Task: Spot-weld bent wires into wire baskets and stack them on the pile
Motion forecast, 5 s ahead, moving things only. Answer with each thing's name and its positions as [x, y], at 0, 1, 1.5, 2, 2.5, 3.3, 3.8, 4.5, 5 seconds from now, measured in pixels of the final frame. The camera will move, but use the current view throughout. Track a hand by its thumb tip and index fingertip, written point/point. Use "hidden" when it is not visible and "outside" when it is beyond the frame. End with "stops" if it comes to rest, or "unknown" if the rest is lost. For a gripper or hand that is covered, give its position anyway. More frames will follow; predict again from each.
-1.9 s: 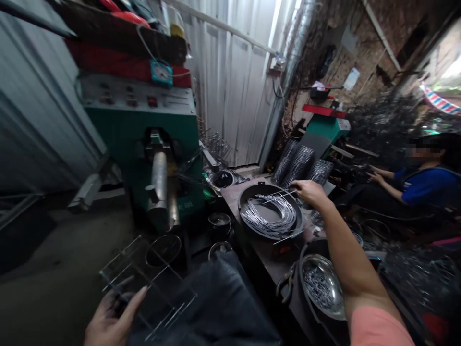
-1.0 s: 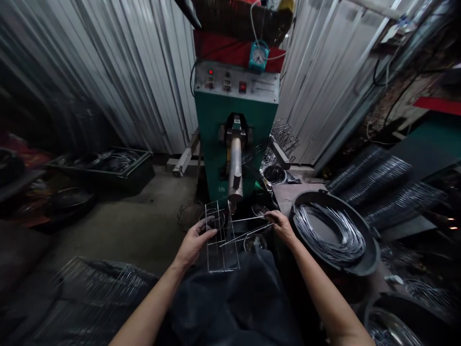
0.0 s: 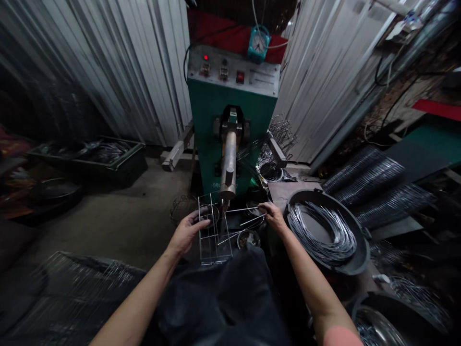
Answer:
wire grid basket: [214, 231] [212, 229] [202, 227] [211, 231] [212, 229] [213, 222] [214, 223] [185, 272] [190, 340]
U-shaped bent wires: [243, 221] [250, 211] [252, 220] [236, 219] [236, 218] [235, 214] [236, 215] [222, 229] [241, 234]
left hand: [210, 220]/[209, 209] [209, 220]/[205, 208] [198, 221]/[191, 210] [206, 226]/[201, 212] [207, 224]/[202, 211] [209, 213]/[205, 203] [209, 210]/[205, 202] [163, 253]/[170, 236] [175, 296]/[179, 288]
right hand: [260, 209]/[256, 208] [268, 215]/[266, 215] [273, 236]/[266, 230] [246, 217]/[243, 216] [247, 217]/[244, 216] [244, 208]/[241, 208] [242, 206]/[240, 207] [255, 239]/[254, 220] outside

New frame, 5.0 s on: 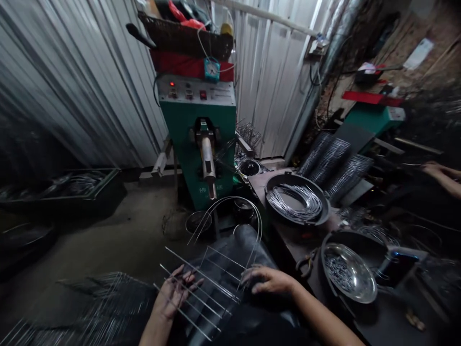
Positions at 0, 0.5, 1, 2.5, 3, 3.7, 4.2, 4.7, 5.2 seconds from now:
wire grid basket: [205, 290] [205, 254] [201, 230] [210, 215] [209, 213] [211, 217] [208, 211] stops
U-shaped bent wires: [229, 211] [233, 220] [223, 203] [226, 204] [226, 204] [228, 203] [222, 201] stops
left hand: [186, 270]/[188, 265] [176, 261]/[185, 261] [208, 233]/[200, 227] [206, 208]/[200, 210] [205, 205]/[199, 207] [206, 205]/[199, 209] [205, 205]/[198, 208] [202, 203]/[195, 206] [202, 200]/[195, 203]
right hand: [254, 295]/[243, 288] [233, 254]/[231, 259] [222, 227]/[218, 229] [224, 199]/[224, 201] [222, 196]/[222, 198] [230, 198]/[234, 200] [223, 203]/[227, 203] [220, 197]/[225, 199] [220, 194]/[224, 196]

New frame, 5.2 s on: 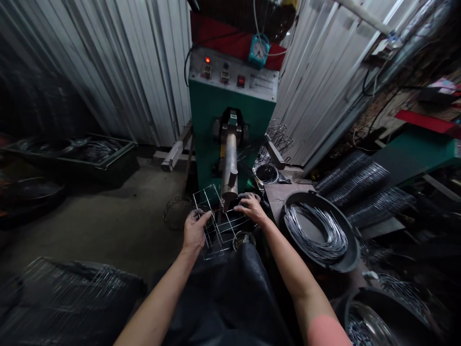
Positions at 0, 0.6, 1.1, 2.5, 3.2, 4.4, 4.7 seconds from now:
wire grid basket: [215, 223] [215, 226] [215, 223] outside [213, 345] [221, 311] [217, 318]
U-shaped bent wires: [233, 213] [235, 218] [235, 217] [221, 223] [223, 225] [223, 215] [222, 215]
left hand: [212, 212]/[203, 212] [212, 211]/[204, 212] [212, 211]/[204, 211] [203, 229]/[206, 217] [211, 233]/[216, 223] [207, 216]/[214, 211] [211, 215]/[215, 214]
right hand: [233, 207]/[237, 209] [234, 205]/[238, 209] [233, 206]/[237, 209] [238, 220]/[234, 215] [242, 230]/[231, 217] [237, 218]/[231, 213] [235, 215]/[232, 214]

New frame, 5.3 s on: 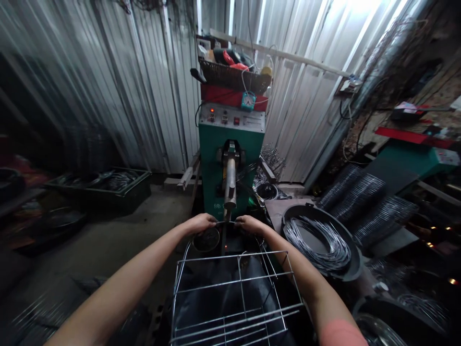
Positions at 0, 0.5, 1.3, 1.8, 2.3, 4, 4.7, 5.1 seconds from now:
wire grid basket: [236, 298] [234, 286] [232, 299] [210, 340] [201, 301] [199, 302] [194, 293] [197, 298]
U-shaped bent wires: [226, 226] [224, 225] [226, 226] [224, 228] [225, 243] [235, 251] [230, 249] [232, 255]
left hand: [216, 225]/[218, 227] [217, 225]/[217, 229] [217, 225]/[217, 228] [217, 227]/[218, 227] [143, 303]/[142, 294] [185, 307]/[176, 308] [189, 297]/[181, 300] [190, 307]/[183, 308]
right hand: [235, 225]/[236, 229] [235, 223]/[237, 229] [238, 222]/[240, 229] [239, 232]/[240, 236] [245, 247]/[244, 244] unknown

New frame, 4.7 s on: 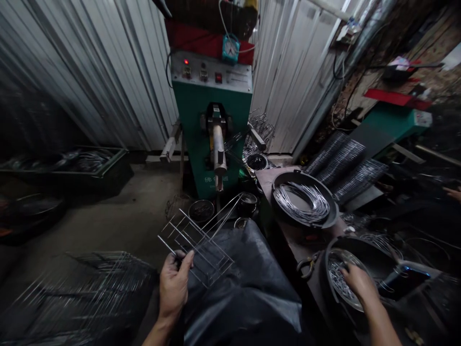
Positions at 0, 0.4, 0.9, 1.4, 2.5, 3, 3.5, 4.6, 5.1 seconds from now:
wire grid basket: [197, 248] [200, 251] [201, 247] [201, 236] [198, 221] [193, 219] [194, 217] [183, 239] [193, 238]
U-shaped bent wires: [225, 211] [228, 216] [225, 212] [223, 203] [220, 196] [211, 199] [217, 200] [224, 224] [226, 208]
small wire piece: hidden [239, 216] [233, 210] [228, 202] [224, 194] hidden hidden hidden hidden
left hand: [192, 251]/[186, 254] [194, 258]/[188, 260] [196, 252]/[190, 257] [196, 239]/[191, 244] [193, 219]/[188, 225] [192, 218]/[187, 225] [191, 218]/[185, 225] [178, 285]/[180, 284] [191, 244]/[178, 242]
right hand: [339, 266]/[338, 269] [240, 216]/[241, 223] [233, 207]/[234, 215] [228, 201]/[228, 208] [224, 195]/[223, 202] [218, 217]/[219, 226] [216, 220]/[213, 229] [329, 259]/[331, 263] [348, 282]/[339, 286]

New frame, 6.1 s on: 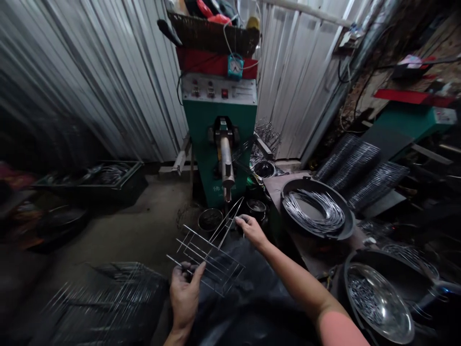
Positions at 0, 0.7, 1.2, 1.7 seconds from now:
wire grid basket: [206, 260] [211, 244] [212, 239] [210, 235]
U-shaped bent wires: [228, 217] [230, 212] [229, 209] [228, 207]
small wire piece: [235, 219] [233, 209] [233, 205] hidden
left hand: [203, 264]/[191, 264] [207, 244]/[199, 247] [209, 236]/[200, 241] [208, 234]/[199, 240]
right hand: [235, 217]/[236, 226] [234, 206]/[234, 213] [233, 201]/[233, 208] unknown

